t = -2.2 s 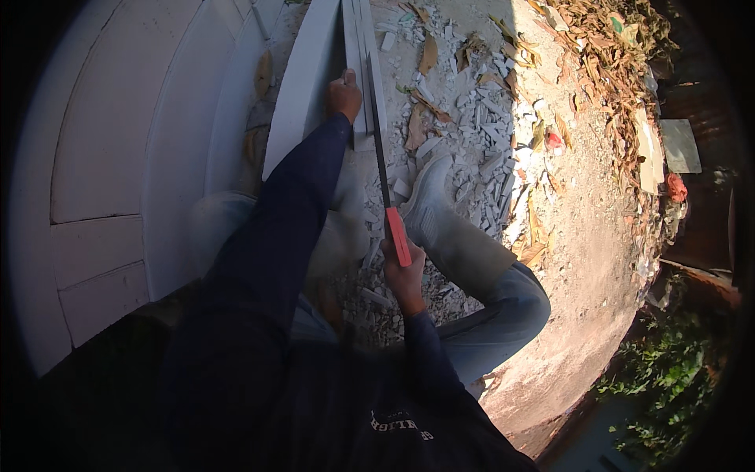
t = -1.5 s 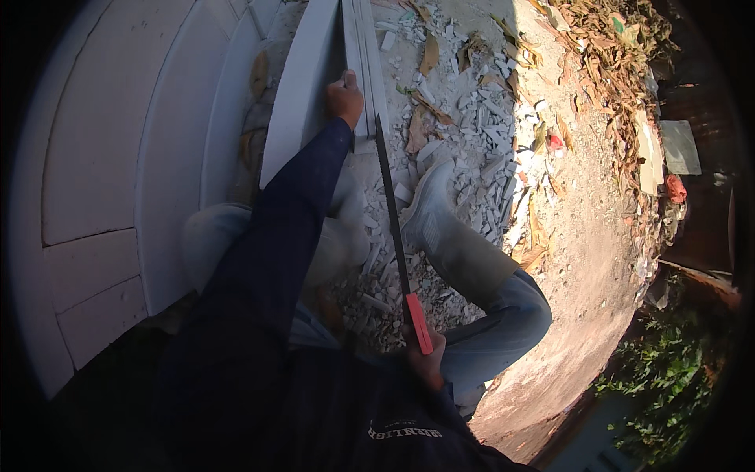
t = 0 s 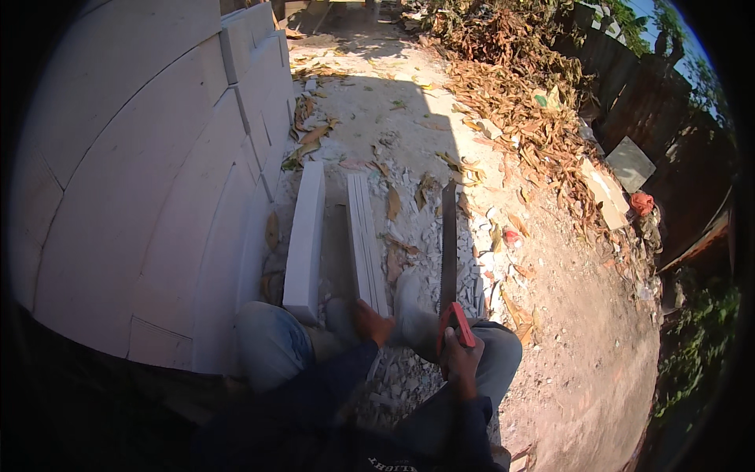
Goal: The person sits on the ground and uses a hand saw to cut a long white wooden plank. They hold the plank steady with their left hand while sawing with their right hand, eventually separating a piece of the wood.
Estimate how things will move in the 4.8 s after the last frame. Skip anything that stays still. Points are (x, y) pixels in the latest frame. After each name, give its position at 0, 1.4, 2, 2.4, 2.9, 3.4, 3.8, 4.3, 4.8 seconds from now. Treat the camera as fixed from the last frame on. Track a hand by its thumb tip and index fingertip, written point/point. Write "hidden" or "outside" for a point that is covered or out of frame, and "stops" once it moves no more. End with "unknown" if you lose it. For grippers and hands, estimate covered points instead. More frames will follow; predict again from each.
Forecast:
hand saw with red handle: (449, 274) (400, 284) (385, 265) (389, 267) (383, 250) (404, 336) (404, 358) (403, 324) (387, 297)
white plank with lengthwise cuts: (365, 242) (373, 263) (371, 265) (369, 253) (369, 253) (369, 253) (366, 255) stops
left hand: (389, 314)/(356, 296) (382, 286)/(364, 275) (375, 205)/(371, 197) (386, 203)/(380, 196) (384, 201)/(380, 204) (397, 267)/(394, 273) (388, 302)/(375, 297) (392, 322)/(414, 331) (389, 316)/(402, 322)
right hand: (449, 329)/(453, 341) (412, 321)/(412, 329) (389, 290)/(393, 290) (394, 301)/(403, 289) (409, 260)/(419, 244) (419, 389)/(430, 366) (429, 413)/(431, 400) (422, 378)/(428, 358) (402, 337)/(405, 320)

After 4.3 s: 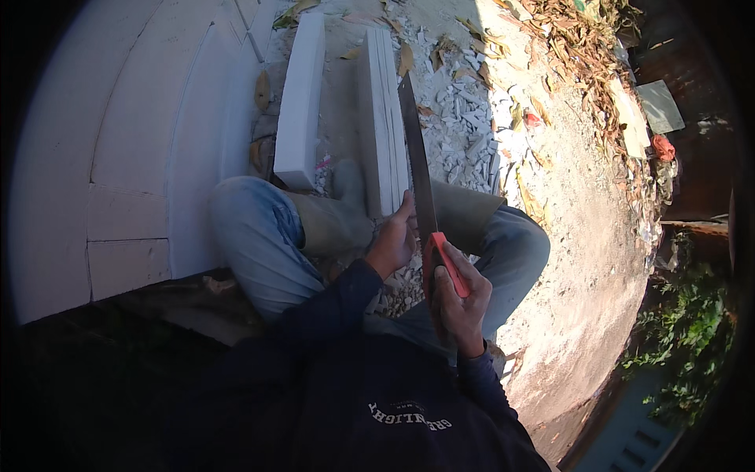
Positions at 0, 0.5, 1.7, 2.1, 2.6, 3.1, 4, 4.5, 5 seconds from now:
hand saw with red handle: (423, 198) (403, 162) (416, 161) (405, 138) (411, 143) (407, 135) (403, 109) (406, 159) (408, 146)
left hand: (405, 193)/(430, 206) (400, 185)/(415, 194) (410, 194)/(431, 201) (400, 167)/(420, 172) (414, 183)/(402, 183) (447, 200)/(431, 178) (438, 151)/(426, 144) (455, 217)/(443, 210) (454, 228)/(449, 213)
right hand: (442, 270)/(450, 244) (420, 213)/(422, 193) (405, 113)/(410, 75) (393, 91)/(398, 58) (396, 96)/(396, 66) (394, 82)/(396, 49) (390, 66)/(392, 40) (395, 113)/(399, 74) (405, 92)/(411, 55)

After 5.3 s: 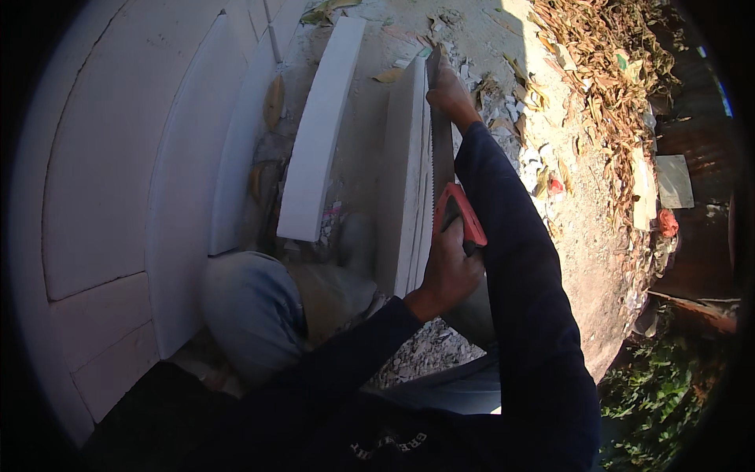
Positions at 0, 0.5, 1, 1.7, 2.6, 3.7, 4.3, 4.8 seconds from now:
hand saw with red handle: (442, 159) (443, 150) (441, 213) (453, 284) (446, 155) (460, 332) (449, 141) (442, 162)
left hand: (481, 237)/(477, 225) (484, 221)/(475, 216) (485, 296)/(473, 291) (486, 395)/(488, 380) (488, 225)/(479, 217) (494, 436)/(498, 416) (489, 213)/(486, 201) (492, 232)/(481, 225)
right hand: (432, 91)/(443, 58) (429, 91)/(437, 62) (430, 140)/(442, 99) (454, 195)/(466, 141) (431, 94)/(439, 64) (452, 237)/(463, 181) (437, 77)/(440, 59) (429, 100)/(436, 73)

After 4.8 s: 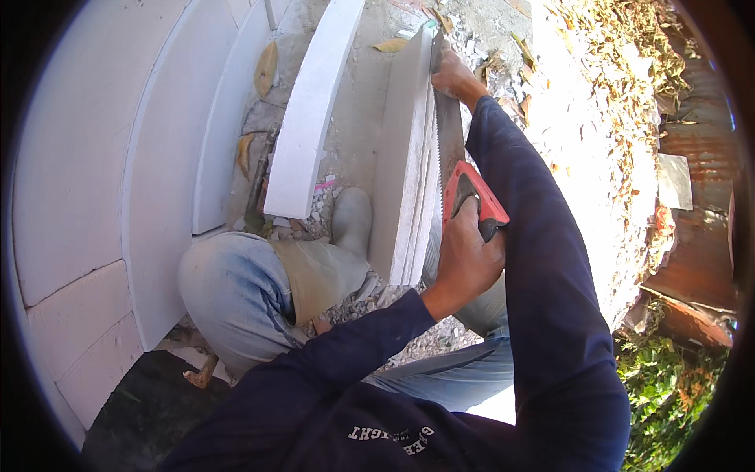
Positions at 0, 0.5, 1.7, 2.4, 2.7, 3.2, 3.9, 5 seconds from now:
hand saw with red handle: (449, 139) (447, 252) (475, 133) (456, 129) (451, 181) (446, 301) (474, 316) (453, 178)
left hand: (502, 221)/(489, 213) (486, 351)/(479, 341) (514, 225)/(507, 209) (503, 209)/(490, 205) (497, 274)/(484, 270) (480, 402)/(480, 387) (508, 436)/(511, 416) (501, 281)/(498, 264)
right hand: (437, 73)/(446, 46) (436, 164)/(450, 115) (456, 60)/(460, 36) (440, 67)/(447, 46) (439, 106)/(450, 68) (433, 209)/(444, 159) (465, 208)/(480, 150) (441, 98)/(447, 72)

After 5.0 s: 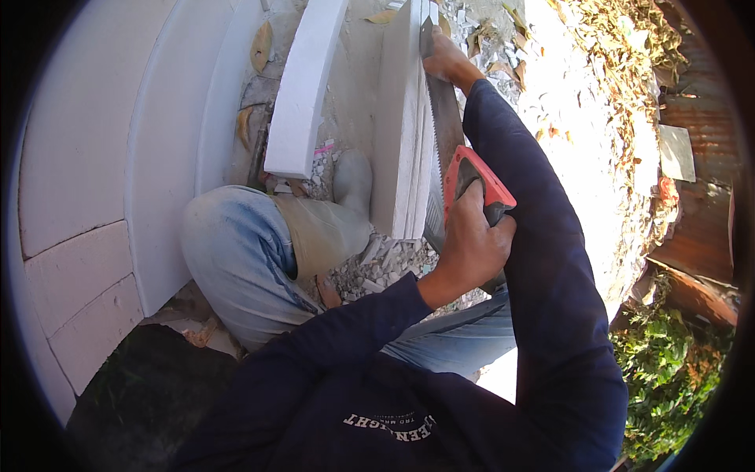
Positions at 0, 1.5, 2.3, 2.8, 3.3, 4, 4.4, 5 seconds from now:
hand saw with red handle: (447, 127) (492, 251) (451, 140) (449, 232) (443, 349) (456, 153) (446, 130) (451, 224)
left hand: (502, 219)/(498, 202) (527, 390)/(528, 374) (506, 236)/(500, 223) (501, 342)/(497, 327) (501, 443)/(496, 431) (492, 259)/(491, 245) (488, 214)/(488, 206) (494, 323)/(498, 309)
right hand: (431, 59)/(436, 36) (481, 142)/(492, 94) (431, 70)/(436, 46) (434, 145)/(440, 100) (421, 267)/(418, 228) (446, 74)/(460, 39) (437, 60)/(444, 34) (439, 144)/(450, 97)

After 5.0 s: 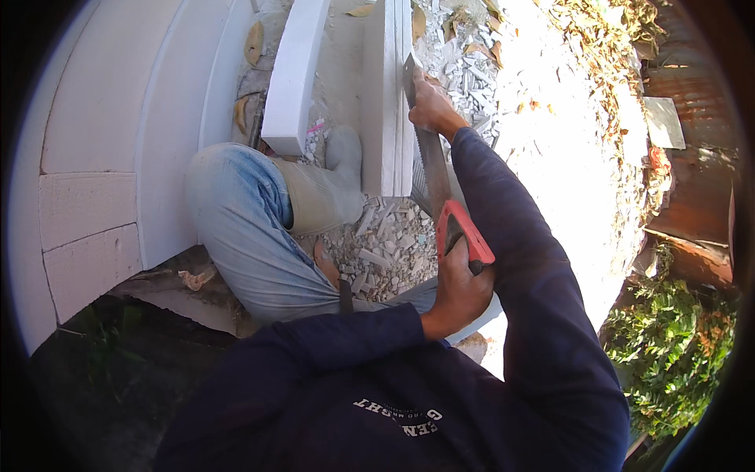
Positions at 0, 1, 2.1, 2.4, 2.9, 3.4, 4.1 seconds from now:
hand saw with red handle: (435, 175) (444, 144) (434, 137) (437, 177) (445, 287) (464, 175) (429, 72)
left hand: (488, 261)/(490, 246) (503, 237)/(496, 226) (489, 214)/(485, 203) (492, 263)/(491, 249) (511, 379)/(507, 372) (525, 287)/(517, 275) (478, 128)/(470, 121)
right hand: (419, 111)/(425, 69) (432, 75)/(436, 42) (419, 80)/(421, 45) (419, 111)/(422, 71) (424, 221)/(423, 174) (450, 95)/(458, 56) (417, 22)/(418, 13)

